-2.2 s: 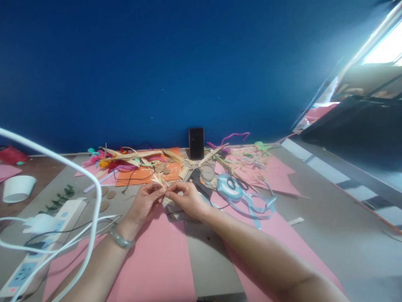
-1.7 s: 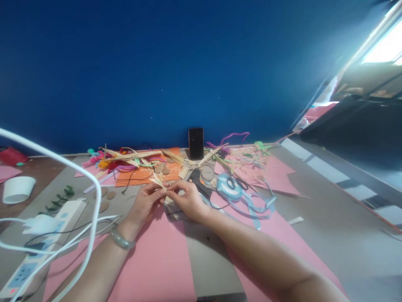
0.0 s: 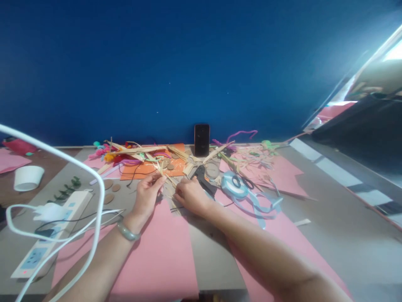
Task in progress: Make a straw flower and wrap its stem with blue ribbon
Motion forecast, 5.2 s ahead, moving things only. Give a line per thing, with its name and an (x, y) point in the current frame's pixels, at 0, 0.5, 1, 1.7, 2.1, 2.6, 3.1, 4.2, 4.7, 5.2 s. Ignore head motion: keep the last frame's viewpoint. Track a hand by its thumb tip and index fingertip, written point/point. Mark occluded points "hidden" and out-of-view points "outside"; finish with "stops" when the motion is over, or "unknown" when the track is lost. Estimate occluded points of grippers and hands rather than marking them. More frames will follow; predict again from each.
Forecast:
straw flower on a thin stem: (168, 179) (169, 180) (175, 186) (176, 187) (178, 188) (178, 188) (177, 187) (177, 185) (174, 185) (173, 185)
left hand: (164, 177)/(163, 179) (167, 178)/(165, 179) (169, 179)/(167, 179) (173, 183)/(171, 185) (175, 185)/(174, 187) stops
right hand: (176, 194)/(179, 196) (180, 186)/(179, 188) (188, 170)/(184, 174) (184, 174)/(181, 177) (183, 174)/(180, 178) (182, 176)/(179, 179) (183, 175)/(179, 171) (180, 178)/(181, 168) (176, 185)/(176, 185) (176, 183)/(176, 186)

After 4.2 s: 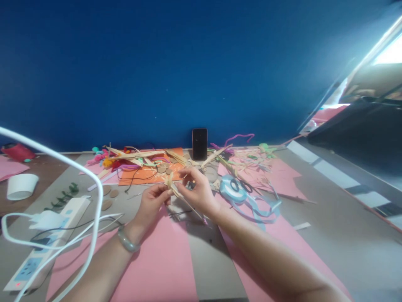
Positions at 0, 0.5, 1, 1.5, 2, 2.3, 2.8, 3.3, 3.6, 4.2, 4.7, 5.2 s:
black hot glue gun: (192, 184) (192, 184) (192, 184) (192, 184) (192, 184) (192, 184) (192, 184) (192, 184) (192, 184) (192, 184) (198, 179) (196, 177)
left hand: (172, 191)/(170, 194) (172, 192)/(170, 194) (173, 193)/(171, 193) (172, 192)/(170, 191) (173, 193)/(169, 196) (174, 194)/(169, 197) (174, 194)/(170, 195) (173, 193)/(169, 195) (173, 192)/(167, 191) (173, 192)/(169, 193) (169, 187)/(168, 189) (168, 187)/(165, 186)
right hand: (177, 183)/(178, 173) (174, 190)/(174, 190) (173, 188)/(174, 191) (172, 186)/(173, 189) (172, 187)/(175, 191) (173, 187)/(175, 191) (172, 186)/(176, 191) (173, 185)/(177, 191) (173, 185)/(176, 191) (173, 186)/(177, 192) (199, 182)/(202, 180) (204, 184)/(201, 175)

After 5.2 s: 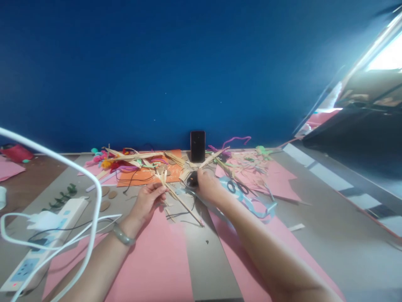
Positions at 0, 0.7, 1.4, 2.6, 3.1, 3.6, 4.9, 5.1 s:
black hot glue gun: (193, 179) (184, 176) (180, 178) stops
right hand: (202, 185)/(198, 177) (182, 183)/(188, 190) (177, 185)/(190, 197) (179, 186)/(193, 194) (179, 187)/(194, 196) (180, 186)/(191, 193) stops

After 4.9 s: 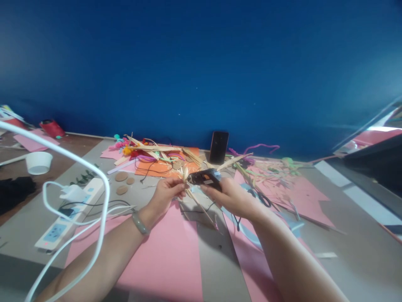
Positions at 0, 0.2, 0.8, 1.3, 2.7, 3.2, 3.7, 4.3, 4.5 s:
black hot glue gun: (205, 178) (205, 179) (206, 180) (206, 179) (219, 177) stops
left hand: (187, 185)/(187, 185) (187, 185)/(187, 185) (188, 185)/(186, 185) (187, 185)/(186, 185) (191, 190)/(188, 192) stops
right hand: (202, 185)/(213, 196) (202, 186)/(211, 195) (201, 187)/(214, 196) (202, 185)/(214, 195) (192, 186)/(192, 189) (194, 186)/(194, 191) (194, 188)/(193, 191) stops

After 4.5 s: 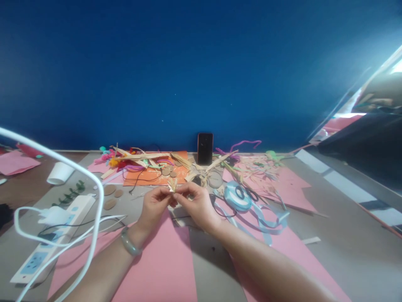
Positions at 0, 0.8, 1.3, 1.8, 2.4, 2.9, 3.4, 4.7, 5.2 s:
right hand: (176, 194)/(176, 195) (176, 194)/(176, 197) (176, 194)/(177, 197) (179, 190)/(179, 193) (178, 190)/(179, 192) (179, 192)/(176, 190) (179, 192)/(176, 192) (175, 195)/(175, 197) (186, 186)/(191, 188)

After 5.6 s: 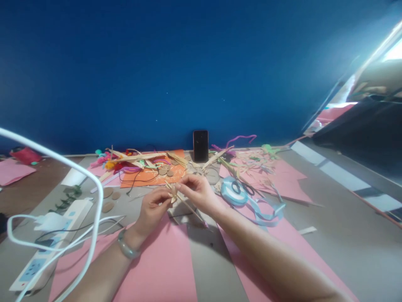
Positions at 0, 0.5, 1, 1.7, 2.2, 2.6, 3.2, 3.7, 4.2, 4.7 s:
straw flower on a thin stem: (176, 194) (174, 193) (168, 187) (166, 186) (167, 187) (164, 184) (149, 178) (167, 189) stops
left hand: (173, 200)/(173, 201) (170, 193)/(168, 196) (162, 185)/(160, 185) (158, 183)/(155, 183) (157, 183)/(155, 183) (153, 180)/(151, 181) (150, 178)/(148, 180) (164, 185)/(162, 187) (171, 191)/(168, 192) (168, 189)/(165, 189)
right hand: (174, 184)/(178, 189) (184, 173)/(180, 180) (178, 178)/(184, 190) (174, 192)/(177, 196) (175, 184)/(186, 195) (175, 188)/(172, 189) (159, 195)/(156, 195) (171, 191)/(175, 193) (172, 194)/(175, 192) (172, 191)/(176, 194)

